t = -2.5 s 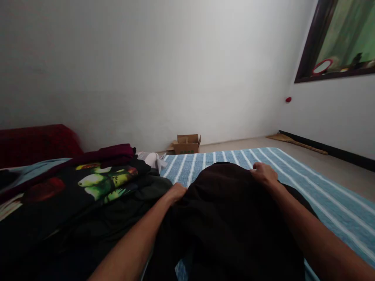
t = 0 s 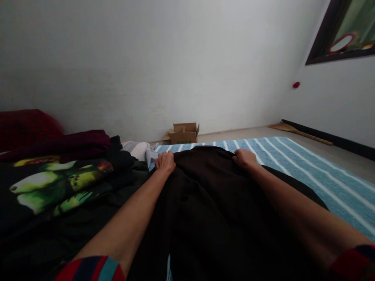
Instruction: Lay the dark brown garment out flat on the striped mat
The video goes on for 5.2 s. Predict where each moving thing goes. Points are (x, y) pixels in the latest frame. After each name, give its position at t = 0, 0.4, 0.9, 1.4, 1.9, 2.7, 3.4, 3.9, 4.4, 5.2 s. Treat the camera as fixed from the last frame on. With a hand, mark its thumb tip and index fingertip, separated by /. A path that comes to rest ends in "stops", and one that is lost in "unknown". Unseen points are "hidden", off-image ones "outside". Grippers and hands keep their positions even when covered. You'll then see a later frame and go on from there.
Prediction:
dark brown garment: (223, 211) (221, 225) (217, 247) (200, 264) outside (194, 243) (199, 247) (206, 251) (212, 245) outside
left hand: (173, 162)/(175, 156) (172, 197)/(169, 189) (126, 257)/(120, 255) (53, 158)/(63, 157) (115, 274)/(120, 271) unknown
right hand: (233, 157)/(236, 158) (216, 204)/(223, 202) (213, 265)/(218, 274) outside (194, 276)/outside (296, 189)/(284, 199) unknown

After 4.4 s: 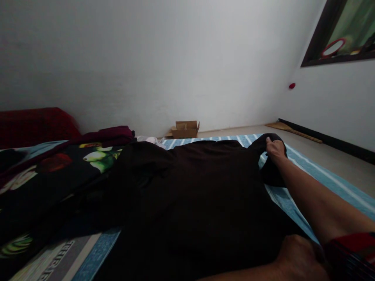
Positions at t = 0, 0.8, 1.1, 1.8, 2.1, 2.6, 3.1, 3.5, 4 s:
dark brown garment: (202, 199) (206, 223) (210, 230) (209, 240) (210, 239) (207, 236) (207, 245) (206, 250) (207, 245)
left hand: (341, 276)/outside outside outside outside (150, 276)/outside (148, 279)/outside outside outside outside

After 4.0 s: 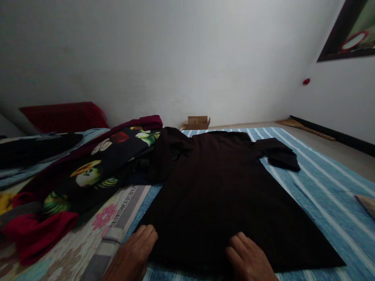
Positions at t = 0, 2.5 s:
dark brown garment: (224, 189) (216, 174)
left hand: (135, 257)/(159, 241) (218, 211)/(219, 195)

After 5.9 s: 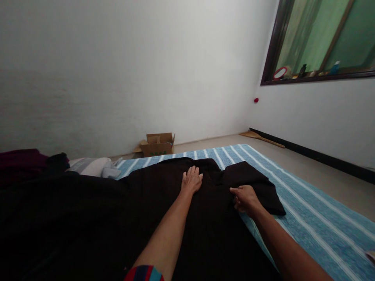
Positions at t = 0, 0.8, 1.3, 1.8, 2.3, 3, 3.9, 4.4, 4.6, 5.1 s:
left hand: (201, 174)/(198, 169) (202, 175)/(199, 169) (202, 175)/(199, 171) (202, 177)/(200, 171) (201, 177)/(198, 169) (203, 178)/(199, 169) (205, 175)/(203, 169) (209, 176)/(205, 170) (209, 176)/(205, 170) (212, 177)/(208, 173)
right hand: (229, 189)/(233, 194) (233, 181)/(235, 192) (239, 189)/(244, 197) (209, 162)/(212, 156) (206, 172)/(205, 171) (208, 164)/(210, 163) (230, 178)/(234, 176) (242, 180)/(242, 182) (244, 179)/(242, 180) (235, 217)/(245, 223)

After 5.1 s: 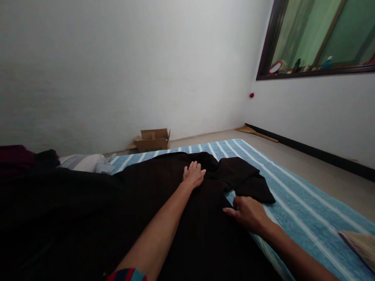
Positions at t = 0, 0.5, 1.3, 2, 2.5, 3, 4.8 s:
dark brown garment: (164, 222) (160, 234) (153, 256) (151, 277) outside outside outside
left hand: (205, 170)/(202, 167) (213, 184)/(207, 177) (219, 194)/(213, 187) (226, 206)/(218, 193) (243, 236)/(228, 215) (256, 269)/(240, 238) unknown
right hand: (226, 207)/(235, 212) (236, 229)/(243, 230) outside outside outside outside outside

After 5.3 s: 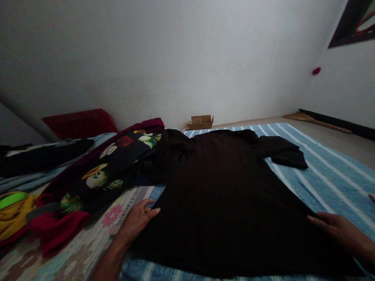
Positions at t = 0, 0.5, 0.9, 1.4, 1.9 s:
left hand: (161, 208)/(159, 204) (160, 213)/(157, 218) (160, 210)/(161, 212) (161, 211)/(159, 215) (158, 207)/(158, 216)

